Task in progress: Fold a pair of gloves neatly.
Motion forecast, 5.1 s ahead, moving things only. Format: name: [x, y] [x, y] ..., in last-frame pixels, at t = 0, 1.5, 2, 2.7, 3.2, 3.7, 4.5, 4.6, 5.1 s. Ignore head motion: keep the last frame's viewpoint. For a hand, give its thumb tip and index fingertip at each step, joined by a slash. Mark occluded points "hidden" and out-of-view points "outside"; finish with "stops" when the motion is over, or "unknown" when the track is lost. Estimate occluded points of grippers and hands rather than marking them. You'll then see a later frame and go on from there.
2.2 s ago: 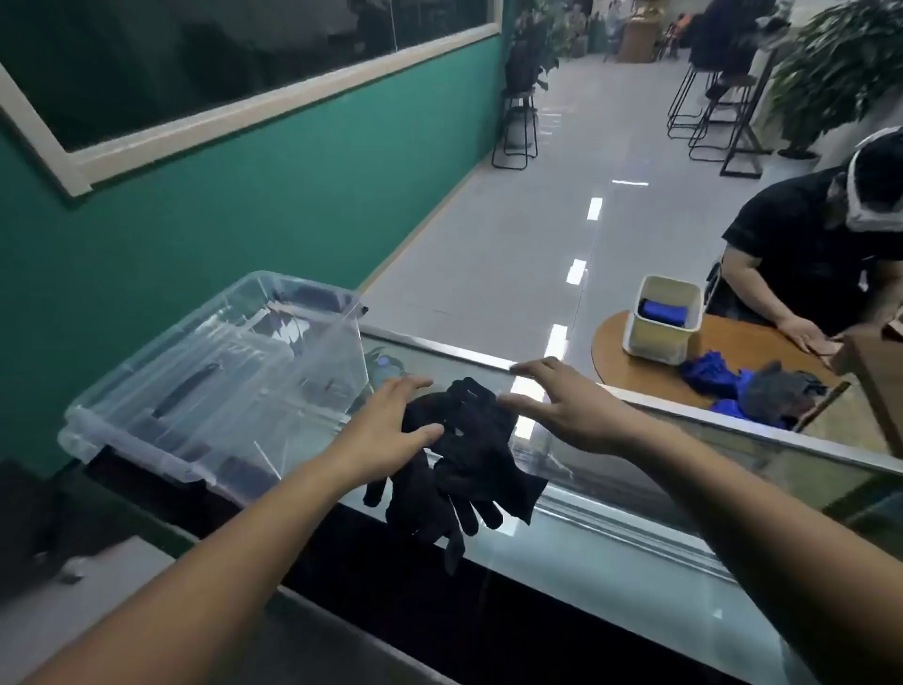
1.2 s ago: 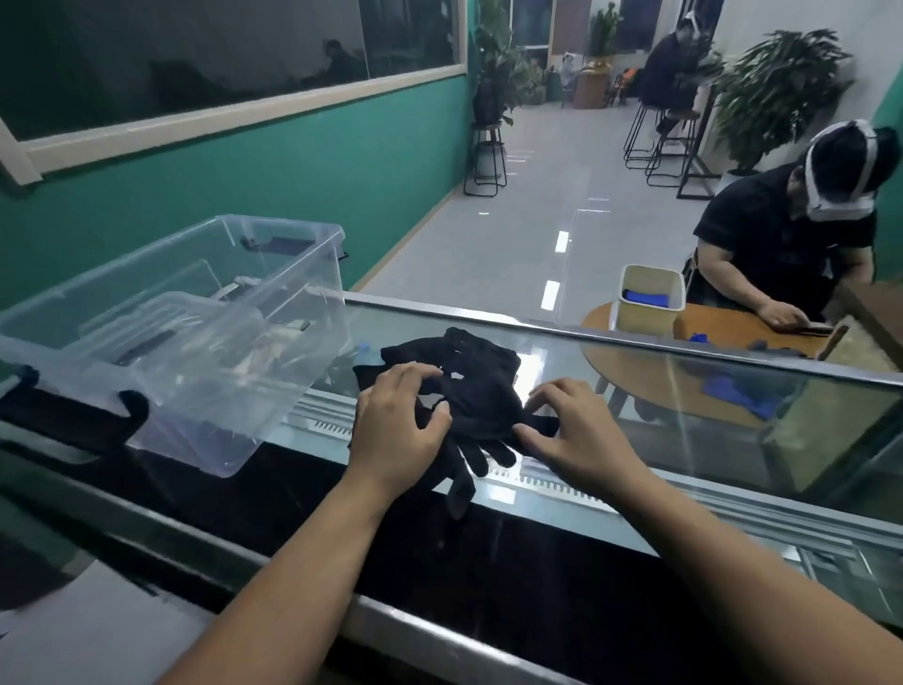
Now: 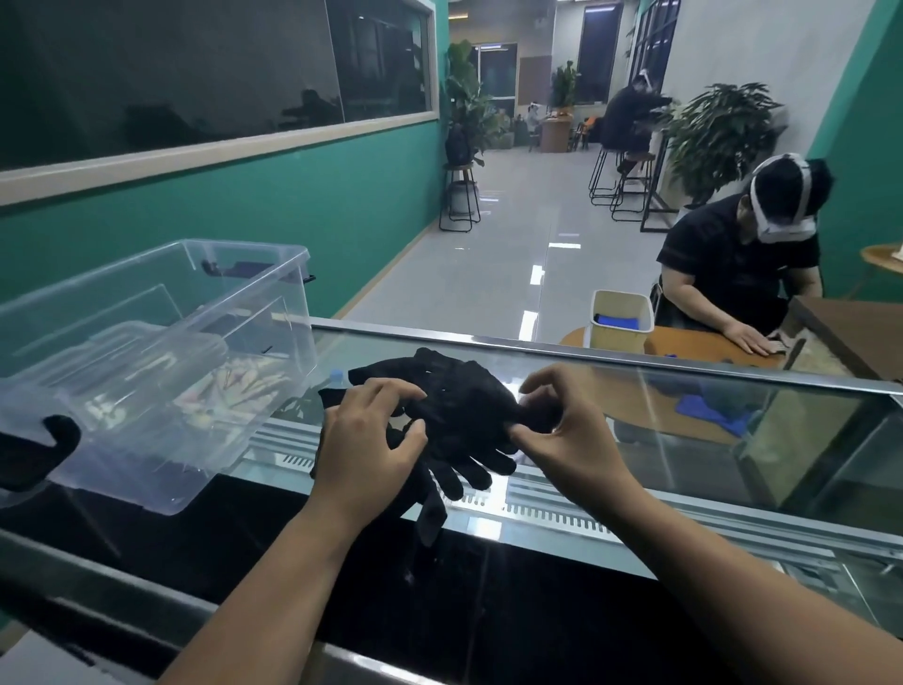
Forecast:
black glove: [477, 403] [511, 586] [507, 601] [414, 555] [437, 527] [481, 524] [492, 537] [498, 538] [504, 562]
black glove: [416, 487] [369, 659] [368, 638] outside stops
left hand: [419, 423]/[425, 400] [447, 560]/[449, 539] [380, 516]/[378, 507] [374, 499]/[369, 480] [357, 507]/[357, 489] [484, 569]/[474, 501] [499, 626]/[506, 608] [518, 632]/[524, 617] [546, 676]/[555, 664]
right hand: [515, 429]/[525, 399] [530, 499]/[520, 437] [498, 527]/[480, 516] [417, 530]/[404, 489] [449, 477]/[441, 486] [496, 447]/[447, 455] [512, 468]/[479, 447] [520, 464]/[489, 441] [517, 497]/[485, 475]

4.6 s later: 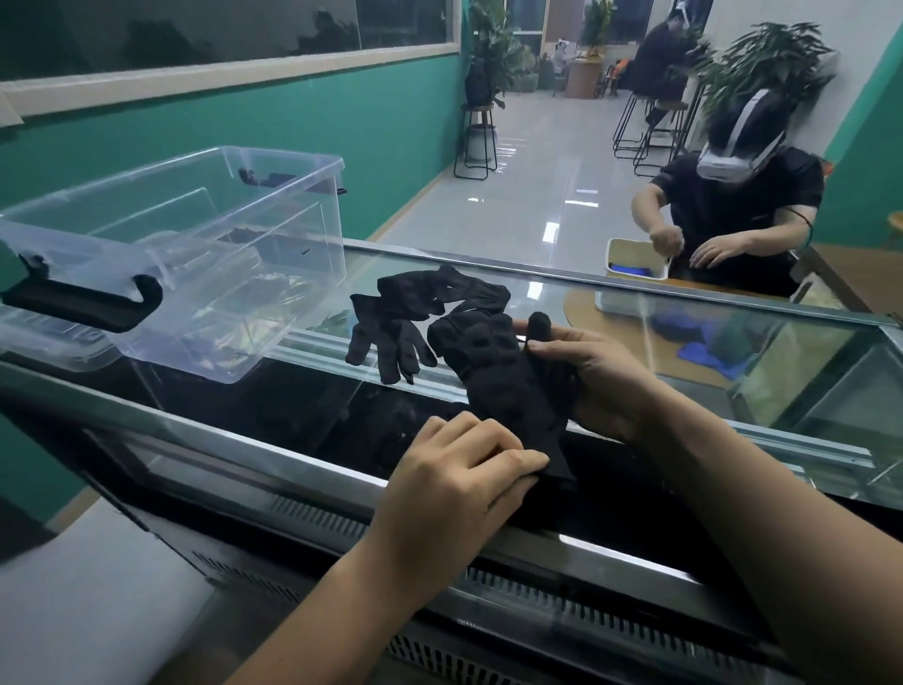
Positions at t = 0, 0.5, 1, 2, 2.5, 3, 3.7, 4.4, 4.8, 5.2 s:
black glove: [515, 398] [518, 418] [519, 419] [501, 375] [529, 378] [526, 394] [534, 425] [531, 435] [535, 435] [532, 444]
left hand: [528, 463]/[533, 455] [548, 497]/[555, 490] [462, 381]/[461, 359] [512, 350]/[509, 341] [553, 458]/[529, 389] [515, 437]/[524, 440] [518, 446]/[529, 438] [464, 394]/[448, 413] [492, 418]/[498, 409] [525, 465]/[522, 451]
right hand: [534, 353]/[508, 335] [529, 382]/[503, 361] [532, 369]/[503, 350] [529, 309]/[494, 355] [572, 290]/[494, 331] [559, 300]/[507, 336] [522, 348]/[500, 364] [520, 366]/[498, 373] [521, 375]/[499, 379] [549, 363]/[536, 345]

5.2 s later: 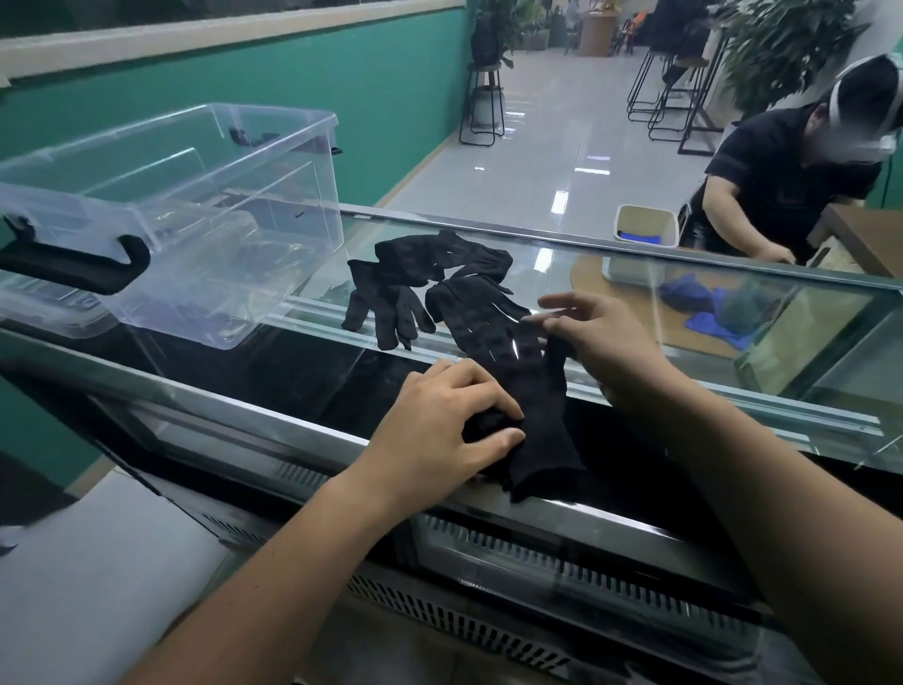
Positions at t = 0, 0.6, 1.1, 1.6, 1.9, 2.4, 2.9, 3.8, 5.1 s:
left hand: [521, 430]/[518, 416] [522, 427]/[531, 385] [537, 481]/[523, 433] [508, 457]/[511, 441] [523, 479]/[514, 446] [504, 429]/[518, 416] [529, 468]/[513, 428] [499, 407]/[500, 403] [490, 391]/[498, 391]
right hand: [549, 329]/[536, 311] [551, 375]/[544, 344] [539, 405]/[524, 402] [535, 474]/[518, 430] [531, 494]/[515, 433] [532, 457]/[531, 430] [552, 435]/[545, 423] [543, 409]/[543, 377] [538, 392]/[544, 386]

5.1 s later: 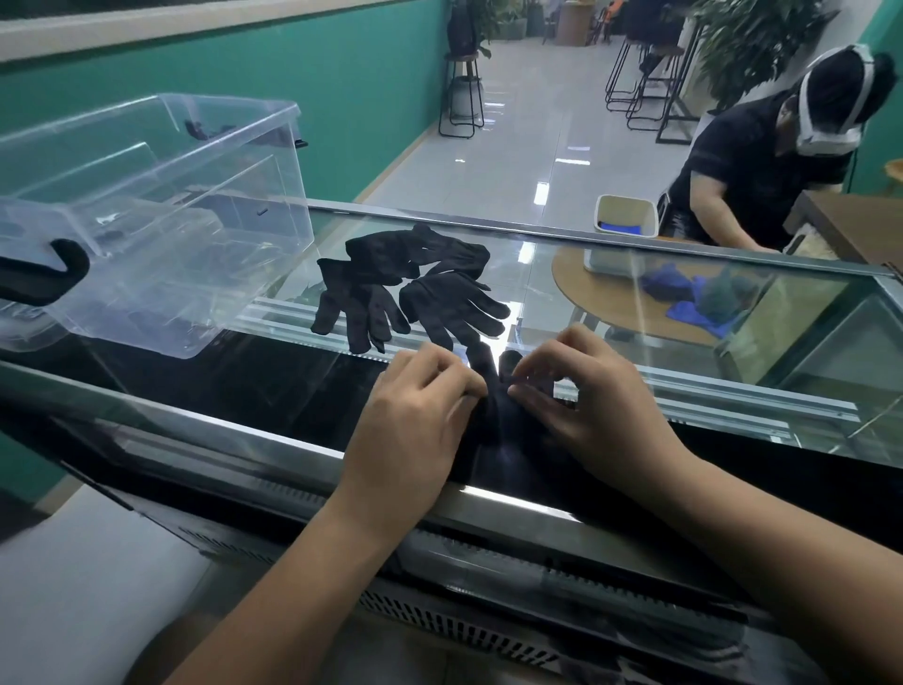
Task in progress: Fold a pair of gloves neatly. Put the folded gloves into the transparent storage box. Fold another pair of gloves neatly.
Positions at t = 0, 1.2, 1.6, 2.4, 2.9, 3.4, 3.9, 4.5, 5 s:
black glove: [499, 395] [499, 399] [489, 403] [278, 184] [202, 129] [245, 229] stops
black glove: [357, 302] [357, 302] [357, 302] [357, 302] [357, 302] [357, 302] [357, 302] [374, 310] [370, 334]
black glove: [449, 304] [449, 304] [449, 304] [449, 304] [449, 304] [449, 304] [449, 304] [437, 284] [441, 303]
left hand: [466, 394]/[474, 395] [457, 402]/[474, 399] [477, 426]/[481, 381] [244, 189]/[241, 148] [172, 133]/[175, 115] [219, 157]/[222, 140] [226, 118]/[226, 107] [356, 332]/[346, 318] [377, 352]/[352, 364]
right hand: [517, 394]/[522, 387] [519, 389]/[518, 386] [510, 416]/[492, 376] [295, 267]/[310, 214] [330, 293]/[328, 278] [329, 292]/[330, 283] [334, 293]/[334, 286] [409, 308]/[410, 306] [401, 342]/[422, 323]

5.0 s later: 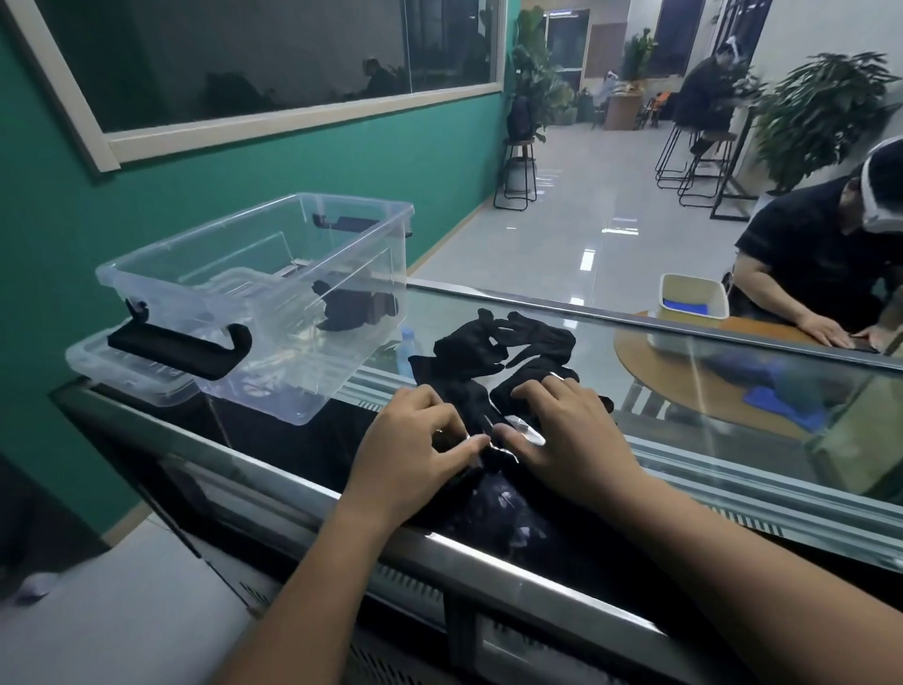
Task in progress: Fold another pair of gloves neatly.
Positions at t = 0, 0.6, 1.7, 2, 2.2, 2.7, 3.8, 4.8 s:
black glove: [459, 410] [468, 458] [490, 480] [482, 456] [485, 451] [498, 487] [498, 487] [489, 470]
black glove: [536, 388] [571, 418] [568, 406] [551, 380] [539, 382] [512, 398] [520, 386] [569, 397]
left hand: [481, 436]/[455, 445] [447, 420]/[457, 418] [469, 457]/[480, 457] [464, 444]/[455, 439] [465, 437]/[451, 440] [503, 421]/[484, 374] [486, 417]/[494, 402] [486, 454]/[485, 412]
right hand: [500, 426]/[519, 408] [481, 436]/[484, 402] [561, 419]/[569, 421] [565, 383]/[571, 395] [562, 375]/[567, 395] [540, 392]/[540, 403] [571, 329]/[488, 365] [608, 338]/[544, 352]

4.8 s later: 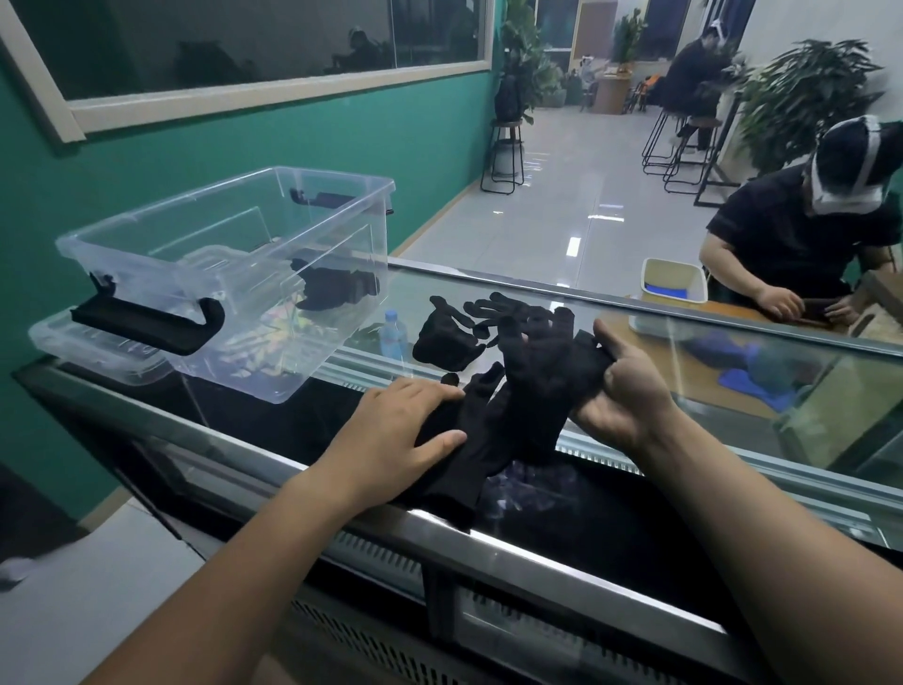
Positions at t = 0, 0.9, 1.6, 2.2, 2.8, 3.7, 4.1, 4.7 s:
black glove: [466, 445] [465, 481] [476, 480] [474, 489] [464, 488] [478, 485] stops
black glove: [547, 374] [500, 396] [487, 404] [488, 404] [475, 408] [486, 394] [500, 380] [468, 349]
left hand: [464, 429]/[464, 389] [419, 399]/[428, 376] [485, 489]/[482, 468] [490, 485]/[490, 468] [441, 481]/[439, 481] [515, 526]/[477, 439] [516, 448]/[470, 385] [439, 345]/[438, 343]
right hand: [586, 316]/[522, 329] [527, 332]/[465, 353] [522, 336]/[456, 364] [528, 332]/[461, 359] [508, 333]/[454, 359] [522, 332]/[457, 355] [537, 328]/[464, 347] [524, 315]/[466, 355]

